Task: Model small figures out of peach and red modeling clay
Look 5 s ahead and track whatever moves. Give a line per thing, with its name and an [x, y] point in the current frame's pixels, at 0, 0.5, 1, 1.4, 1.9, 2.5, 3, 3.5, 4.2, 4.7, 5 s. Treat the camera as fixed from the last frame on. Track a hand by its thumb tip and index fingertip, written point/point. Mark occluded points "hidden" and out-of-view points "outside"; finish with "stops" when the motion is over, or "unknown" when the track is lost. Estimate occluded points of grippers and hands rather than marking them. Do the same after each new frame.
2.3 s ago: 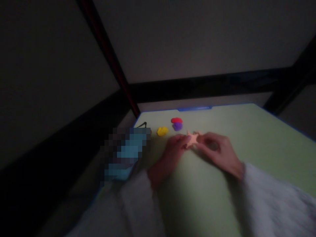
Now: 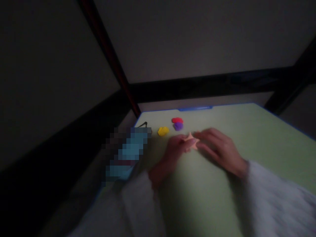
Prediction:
peach clay star: [192, 142] [194, 142] [197, 144] [200, 149] [198, 143] [196, 140] [200, 138] [199, 136] [198, 138] stops
left hand: [194, 141]/[191, 146] [193, 141]/[189, 148] [195, 143]/[195, 148] [199, 146]/[199, 150] [197, 143]/[197, 148] [190, 137]/[190, 143] [195, 142]/[196, 143] [196, 143]/[195, 148] [195, 142]/[194, 145] [196, 142]/[193, 151] [196, 142]/[193, 150]
right hand: [199, 146]/[195, 140] [199, 147]/[195, 144] [201, 139]/[197, 138] [200, 142]/[201, 144] [202, 136]/[199, 138] [200, 140]/[200, 139] [204, 133]/[204, 130] [204, 137]/[204, 129] [201, 140]/[203, 132] stops

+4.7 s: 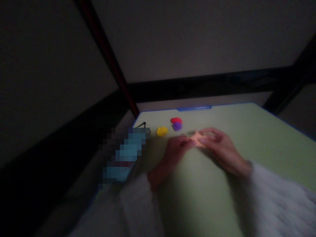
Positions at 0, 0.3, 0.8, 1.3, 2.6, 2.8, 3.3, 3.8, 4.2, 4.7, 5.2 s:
left hand: [196, 142]/[192, 151] [195, 142]/[192, 150] [193, 141]/[192, 141] [193, 142]/[193, 144] [188, 136]/[190, 141] [194, 141]/[191, 146] [192, 139]/[190, 145] [190, 137]/[192, 140] [194, 142]/[195, 144] [191, 145]/[194, 141] [192, 146]/[195, 145]

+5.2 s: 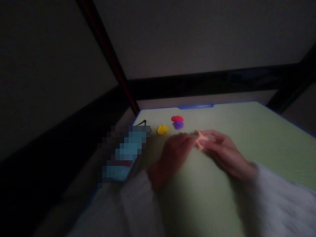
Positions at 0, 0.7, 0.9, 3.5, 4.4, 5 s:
left hand: [194, 145]/[196, 144] [194, 144]/[196, 142] [194, 144]/[195, 141] [189, 134]/[194, 140] [192, 135]/[188, 148] [190, 132]/[191, 142]

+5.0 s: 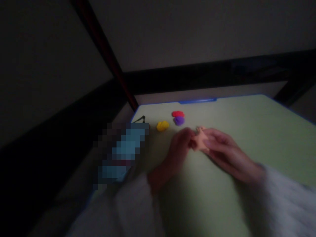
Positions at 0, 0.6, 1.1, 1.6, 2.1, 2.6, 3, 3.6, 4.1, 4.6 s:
peach clay star: [200, 140] [202, 139] [202, 137] [200, 141] [201, 141] [200, 148] [202, 146] [202, 146] [203, 137] [202, 140]
left hand: [192, 129]/[192, 140] [202, 135]/[197, 141] [195, 132]/[190, 140] [196, 136]/[191, 147] [196, 139]/[195, 148] [198, 145]/[196, 149] [197, 145]/[197, 150] [198, 144]/[198, 151] [191, 134]/[192, 145] [193, 136]/[193, 149]

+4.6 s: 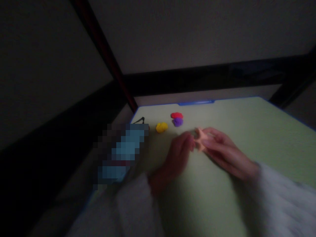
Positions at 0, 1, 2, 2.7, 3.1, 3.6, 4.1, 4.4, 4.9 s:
left hand: [192, 136]/[192, 149] [189, 136]/[190, 148] [195, 136]/[193, 139] [193, 135]/[192, 131] [200, 142]/[196, 133] [200, 140]/[197, 132] [200, 142]/[196, 130] [200, 140]/[195, 130] [200, 142]/[197, 133]
right hand: [202, 141]/[203, 135] [200, 142]/[205, 136] [199, 140]/[201, 131] [203, 140]/[205, 136] [203, 143]/[204, 143] [204, 141]/[202, 137] [202, 142]/[201, 141] [201, 141]/[198, 138] [201, 144]/[201, 142]

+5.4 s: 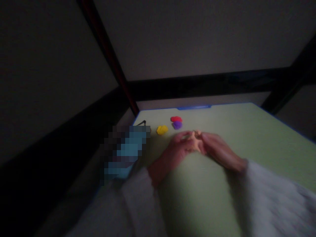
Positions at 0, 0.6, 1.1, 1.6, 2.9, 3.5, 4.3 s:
left hand: [198, 143]/[197, 136] [198, 144]/[197, 136] [197, 142]/[194, 133] [199, 144]/[195, 138] [183, 132]/[188, 140] [185, 136]/[185, 145] [182, 134]/[183, 144]
right hand: [200, 135]/[201, 148] [202, 136]/[208, 151] [203, 132]/[204, 147] [199, 136]/[200, 146] [199, 137]/[204, 141] stops

